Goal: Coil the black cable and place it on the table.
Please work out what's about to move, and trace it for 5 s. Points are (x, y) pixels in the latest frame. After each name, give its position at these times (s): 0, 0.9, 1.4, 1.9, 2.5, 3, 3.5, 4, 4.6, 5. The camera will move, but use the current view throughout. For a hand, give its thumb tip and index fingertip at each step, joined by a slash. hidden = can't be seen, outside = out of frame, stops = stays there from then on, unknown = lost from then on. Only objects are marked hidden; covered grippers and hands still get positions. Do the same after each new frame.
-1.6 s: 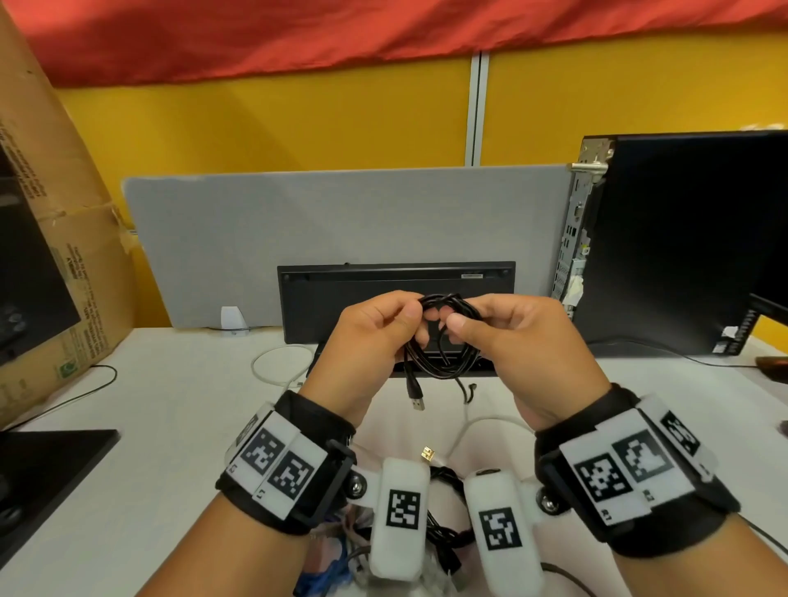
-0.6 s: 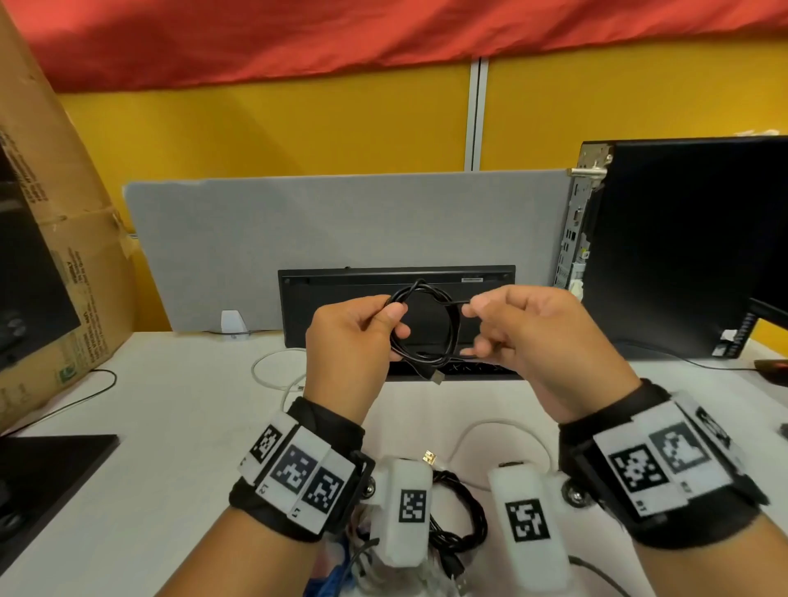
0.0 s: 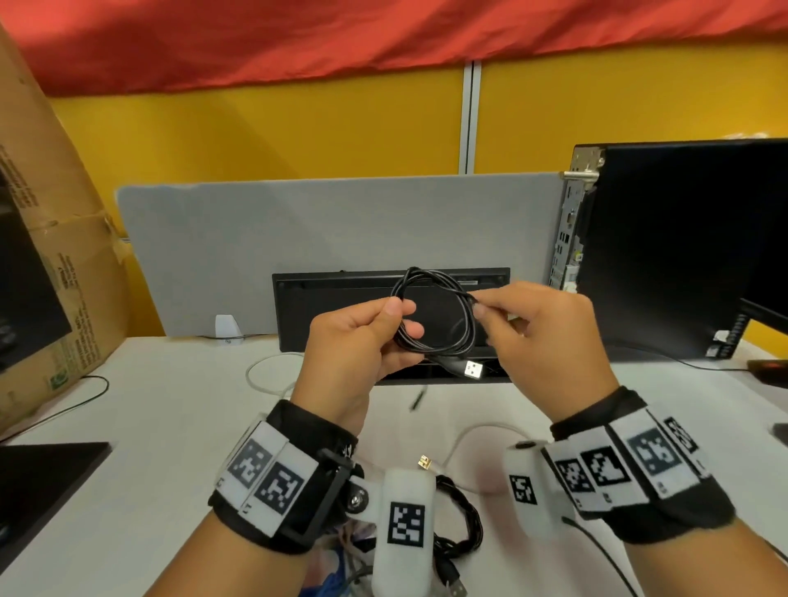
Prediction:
black USB cable: (435, 313) (441, 321) (394, 302) (422, 299) (430, 301) (438, 302) (448, 307) (457, 306) (444, 313) (440, 337)
left hand: (397, 302)/(415, 305) (409, 308)/(427, 307) (363, 295)/(375, 295) (395, 304)/(408, 308) (416, 318)/(431, 321) (423, 321)/(438, 324) (432, 322)/(446, 327) (435, 325)/(451, 319) (432, 324)/(446, 325) (426, 320)/(445, 318)
right hand: (482, 303)/(463, 298) (453, 317)/(455, 273) (458, 330)/(452, 333) (466, 330)/(471, 332) (471, 313)/(459, 321) (463, 313)/(460, 313) (473, 318)/(454, 306) (449, 314)/(444, 287) (430, 324)/(433, 328) (436, 338)/(439, 324)

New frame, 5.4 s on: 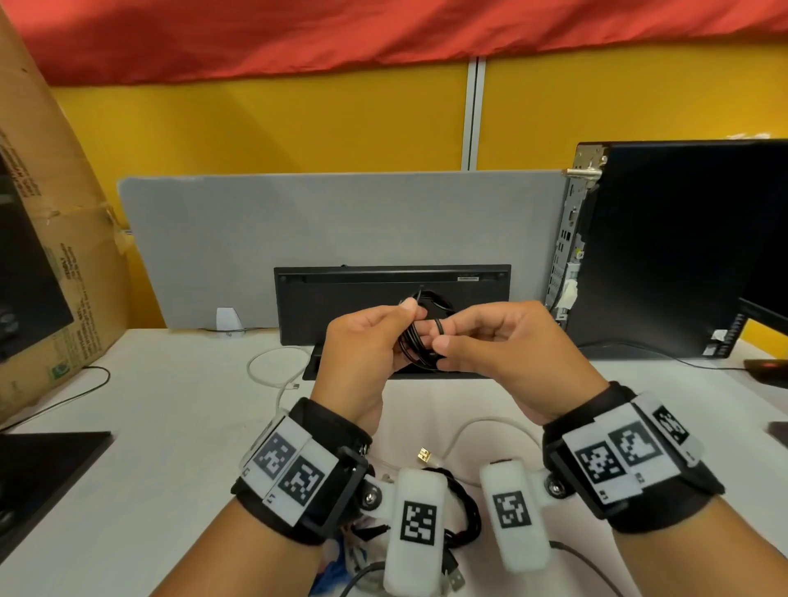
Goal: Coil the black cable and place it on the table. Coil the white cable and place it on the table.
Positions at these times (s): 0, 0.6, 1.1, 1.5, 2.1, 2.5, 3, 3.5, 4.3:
black USB cable: (427, 330) (431, 348) (457, 355) (437, 341) (450, 346) (449, 339) (443, 335) (457, 354) (453, 508)
left hand: (411, 302)/(428, 313) (415, 307)/(429, 326) (439, 319)/(458, 325) (408, 315)/(422, 319) (441, 318)/(447, 315) (419, 335)/(444, 323) (416, 339)/(425, 325) (415, 344)/(436, 346) (431, 463)/(417, 465)
right hand: (438, 343)/(432, 335) (437, 360)/(438, 352) (451, 306)/(453, 309) (450, 303)/(477, 304) (467, 324)/(441, 318) (456, 337)/(451, 330) (463, 329)/(451, 314) (474, 366)/(460, 340) (480, 502)/(489, 517)

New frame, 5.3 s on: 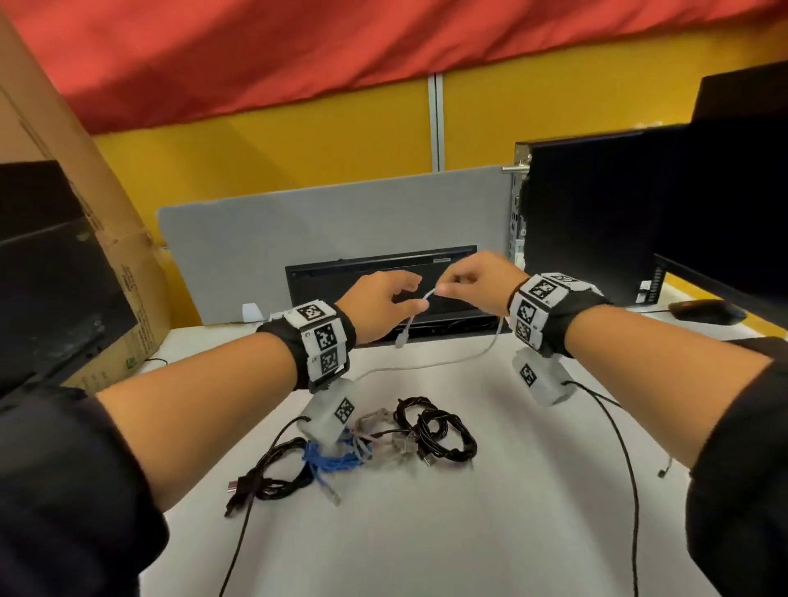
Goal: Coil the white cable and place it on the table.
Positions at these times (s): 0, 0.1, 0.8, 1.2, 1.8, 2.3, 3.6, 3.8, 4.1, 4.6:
white USB cable: (462, 358) (459, 333) (464, 267) (425, 262) (409, 206) (428, 224) (418, 288) (393, 319) (415, 347) (432, 382)
left hand: (423, 300)/(423, 285) (441, 275)/(443, 271) (408, 283)/(416, 300) (330, 245)/(332, 263) (386, 209)/(386, 227) (310, 233)/(313, 253) (395, 276)/(414, 261) (397, 299)/(394, 266) (434, 347)/(455, 321) (425, 376)/(461, 373)
right hand: (437, 289)/(438, 294) (424, 263)/(425, 269) (501, 179)/(499, 190) (535, 246)/(539, 249) (436, 199)/(435, 206) (560, 210)/(555, 222) (446, 318)/(445, 337) (415, 352)/(427, 383) (427, 342)/(434, 363) (452, 342)/(444, 339)

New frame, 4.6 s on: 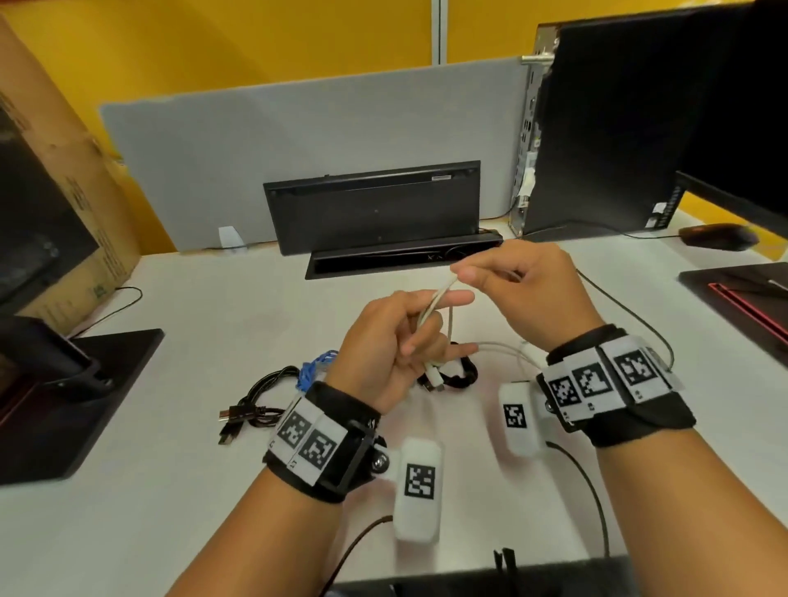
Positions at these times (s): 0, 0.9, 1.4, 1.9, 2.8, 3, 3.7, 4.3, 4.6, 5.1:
white USB cable: (441, 308) (414, 308) (430, 309) (371, 304) (443, 340) (435, 333) (434, 340) (430, 326) (413, 318) (431, 313)
left hand: (431, 303)/(471, 299) (408, 284)/(417, 245) (418, 297)/(456, 277) (352, 261)/(355, 223) (437, 309)/(427, 347) (422, 301)/(417, 342) (401, 294)/(416, 329) (400, 286)/(411, 320) (384, 284)/(410, 303) (389, 274)/(410, 300)
right hand: (461, 265)/(452, 262) (443, 312)/(455, 339) (450, 261)/(432, 266) (418, 350)/(454, 368) (453, 262)/(422, 260) (442, 303)/(396, 262) (420, 324)/(456, 310) (478, 290)/(438, 302) (483, 272)/(464, 291) (473, 290)/(457, 297)

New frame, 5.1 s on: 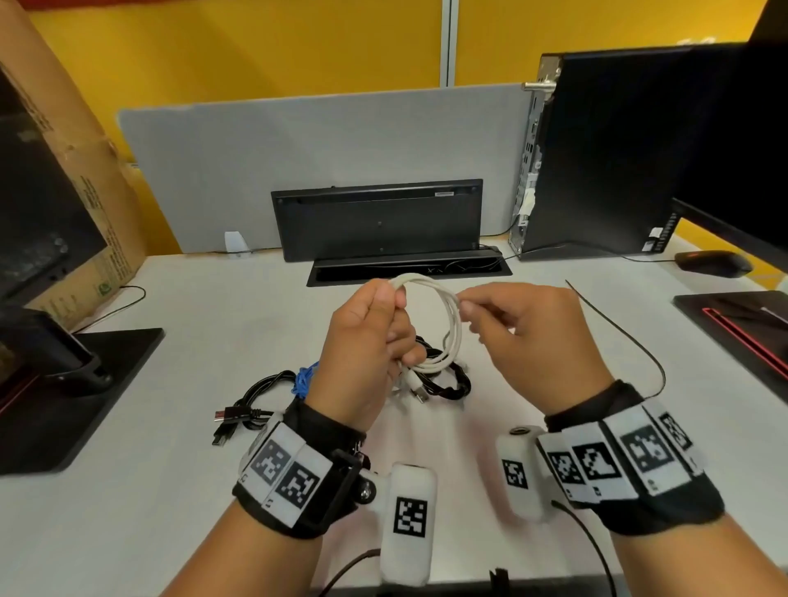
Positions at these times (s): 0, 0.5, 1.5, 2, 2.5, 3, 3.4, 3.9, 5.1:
white USB cable: (427, 322) (429, 330) (421, 313) (441, 298) (449, 301) (438, 306) (421, 296) (435, 287) (440, 312)
left hand: (388, 284)/(407, 309) (391, 289)/(416, 311) (385, 306)/(403, 312) (409, 308)/(425, 310) (418, 309)/(437, 314) (405, 308)/(416, 306) (388, 302)/(396, 297) (422, 312)/(430, 313) (419, 321)/(424, 331)
right hand: (468, 303)/(453, 309) (442, 323)/(431, 317) (489, 309)/(494, 326) (478, 312)/(470, 302) (474, 302)/(463, 280) (467, 332)/(469, 293) (458, 332)/(469, 348) (469, 310)/(466, 306) (426, 333)/(478, 247)

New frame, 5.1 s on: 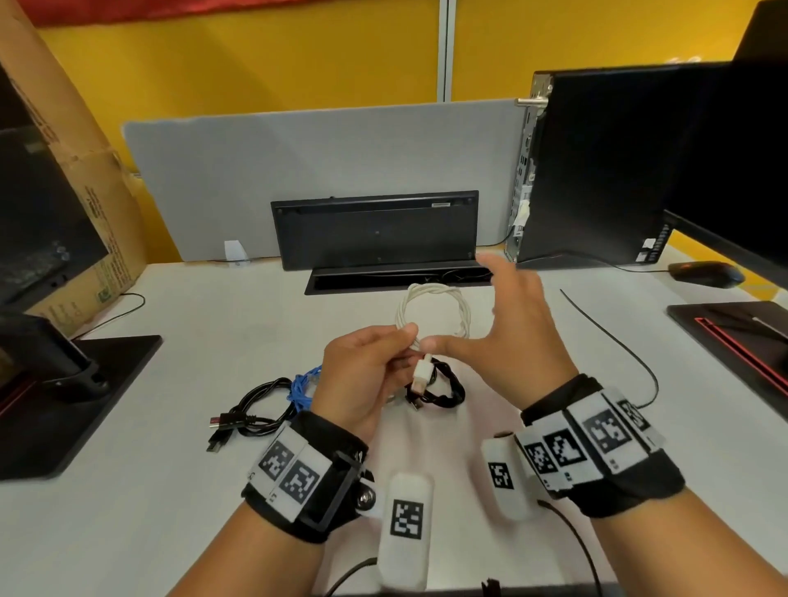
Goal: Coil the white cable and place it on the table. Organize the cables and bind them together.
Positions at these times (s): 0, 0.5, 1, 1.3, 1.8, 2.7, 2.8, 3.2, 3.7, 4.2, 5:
white USB cable: (433, 320) (432, 333) (473, 338) (492, 335) (489, 327) (409, 272) (423, 275) (428, 281) (437, 282) (525, 372) (524, 402)
long black zip tie: (621, 345) (621, 345) (621, 345) (633, 345) (645, 345) (531, 292) (525, 293) (471, 279) (484, 298) (544, 336) (539, 346)
left hand: (413, 329)/(418, 339) (419, 335)/(429, 344) (484, 303)/(465, 339) (495, 312)/(490, 325) (495, 307)/(496, 318) (401, 264)/(408, 275) (414, 268)/(420, 276) (415, 273)/(425, 278) (427, 277)/(420, 310) (497, 302)/(505, 296) (428, 367)/(408, 356)
right hand: (419, 340)/(470, 257) (437, 346)/(447, 357) (470, 326)/(482, 344) (499, 321)/(496, 330) (623, 357)/(643, 351) (539, 307)/(538, 314) (525, 308)/(527, 314) (511, 286)/(487, 282) (516, 266)/(513, 284) (514, 281)/(504, 276) (503, 307)/(492, 309)

